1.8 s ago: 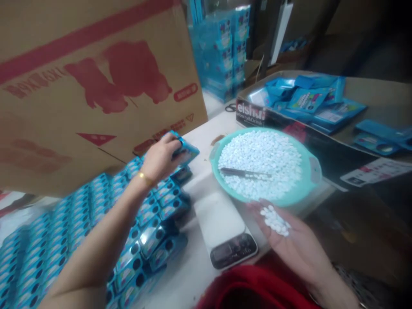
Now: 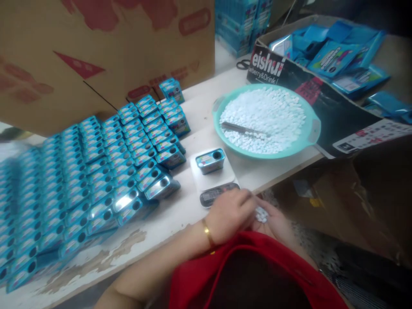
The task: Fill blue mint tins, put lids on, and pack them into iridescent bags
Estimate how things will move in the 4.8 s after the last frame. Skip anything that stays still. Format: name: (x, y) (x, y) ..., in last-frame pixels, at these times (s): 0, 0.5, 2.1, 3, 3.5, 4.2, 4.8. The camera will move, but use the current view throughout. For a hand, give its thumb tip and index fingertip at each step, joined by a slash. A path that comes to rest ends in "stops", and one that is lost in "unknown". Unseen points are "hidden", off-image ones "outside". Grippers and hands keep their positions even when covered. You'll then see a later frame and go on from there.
blue mint tin: (210, 160) (196, 131) hidden hidden hidden hidden hidden
blue mint tin: (173, 92) (173, 92) (172, 71) (209, 161) (209, 161) (209, 159) (224, 112)
handful of white mints: (261, 215) (251, 198) (245, 180) (263, 213) (266, 224) (243, 193) (250, 134)
left hand: (253, 210)/(253, 204) (195, 136)/(195, 120) (174, 73)/(172, 75) (256, 211)/(255, 206) (263, 216)/(260, 214) (213, 168)/(205, 150) (226, 121)/(233, 114)
right hand: (252, 199)/(246, 193) (245, 188)/(241, 184) (240, 173)/(236, 172) (252, 196)/(242, 191) (252, 205)/(240, 198) (241, 183)/(234, 177) (252, 119)/(252, 113)

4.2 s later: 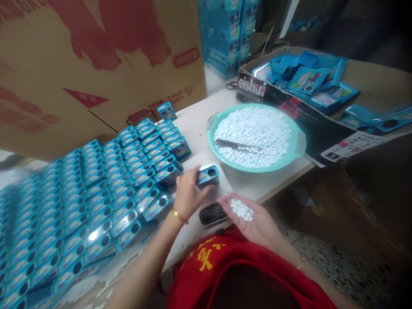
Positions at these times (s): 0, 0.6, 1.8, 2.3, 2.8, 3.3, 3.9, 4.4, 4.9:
blue mint tin: (207, 176) (217, 134) (208, 176) (208, 176) (208, 176) (211, 173) (193, 153) (160, 120) hidden
blue mint tin: (166, 111) (166, 111) (166, 111) (166, 111) (166, 111) (166, 111) (166, 111) (166, 111) (163, 98)
handful of white mints: (241, 209) (242, 152) (265, 183) (275, 183) (252, 185) (235, 200) (243, 194) (243, 188) (244, 183)
left hand: (211, 185)/(202, 169) (219, 142)/(224, 136) (200, 178)/(193, 163) (165, 168)/(165, 163) (192, 173)/(193, 168) (221, 183)/(224, 182) (197, 154)/(193, 146) (171, 114)/(167, 108) (165, 100)/(160, 96)
right hand: (238, 199)/(232, 194) (242, 140)/(241, 134) (266, 174)/(259, 166) (277, 172)/(271, 166) (252, 174)/(246, 168) (232, 187)/(224, 183) (239, 182)/(232, 180) unknown

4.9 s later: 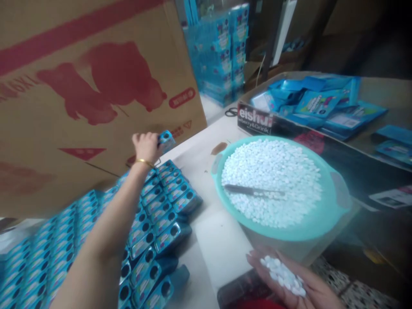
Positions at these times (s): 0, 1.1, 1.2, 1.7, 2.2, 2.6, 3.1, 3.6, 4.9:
blue mint tin: (162, 142) (223, 244) (223, 244) (223, 244) (223, 244) (224, 245) (224, 247) (225, 248) (229, 260)
handful of white mints: (283, 275) outside outside outside outside (276, 308) outside (286, 301) outside
left hand: (164, 145)/(160, 141) outside/(151, 300) outside/(150, 301) outside/(196, 292) outside (260, 305)/(269, 291) (254, 295)/(269, 281) (230, 264)/(231, 263) outside
right hand: (276, 253)/(262, 251) outside/(306, 304) outside/(304, 302) outside/(288, 299) (278, 284)/(263, 274) (263, 270)/(253, 262) (265, 272)/(257, 268) (278, 273)/(266, 262) outside

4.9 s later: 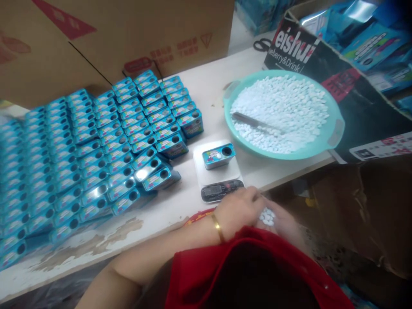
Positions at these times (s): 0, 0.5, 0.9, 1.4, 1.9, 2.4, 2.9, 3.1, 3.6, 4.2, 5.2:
blue mint tin: (218, 155) (218, 155) (218, 155) (218, 155) (218, 155) (218, 155) (218, 155) (218, 155) (218, 155) (218, 155) (222, 148)
handful of white mints: (267, 217) (258, 194) (263, 195) (265, 211) (264, 209) (261, 195) (276, 195) (277, 195) (273, 196) (272, 195) (269, 195)
left hand: (261, 211)/(258, 204) (233, 152)/(236, 152) (208, 156)/(215, 151) (258, 208)/(260, 201) (255, 204)/(258, 201) (233, 152)/(231, 151) (197, 147)/(194, 147) (193, 155)/(192, 154) (206, 168)/(207, 165) (223, 153)/(225, 149) (227, 152)/(229, 137)
right hand: (261, 201)/(260, 197) (254, 182)/(248, 174) (262, 183)/(254, 175) (257, 192)/(246, 186) (255, 191)/(252, 188) (258, 183)/(252, 176) (276, 185)/(270, 175) (277, 186)/(270, 175) (273, 185)/(267, 175) (271, 184)/(266, 175) (266, 183)/(263, 176)

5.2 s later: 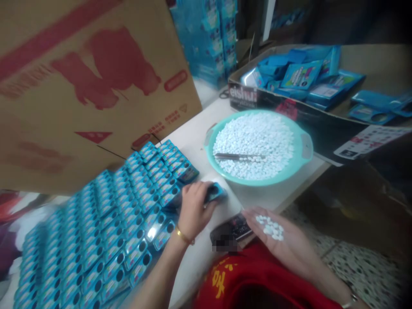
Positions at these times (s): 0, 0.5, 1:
blue mint tin: (212, 192) (151, 130) hidden
handful of white mints: (270, 227) (274, 219) hidden
left hand: (215, 196)/(212, 183) (156, 130)/(152, 123) (162, 133)/(159, 133)
right hand: (264, 214)/(257, 208) (265, 205)/(259, 200) (259, 122)/(251, 123)

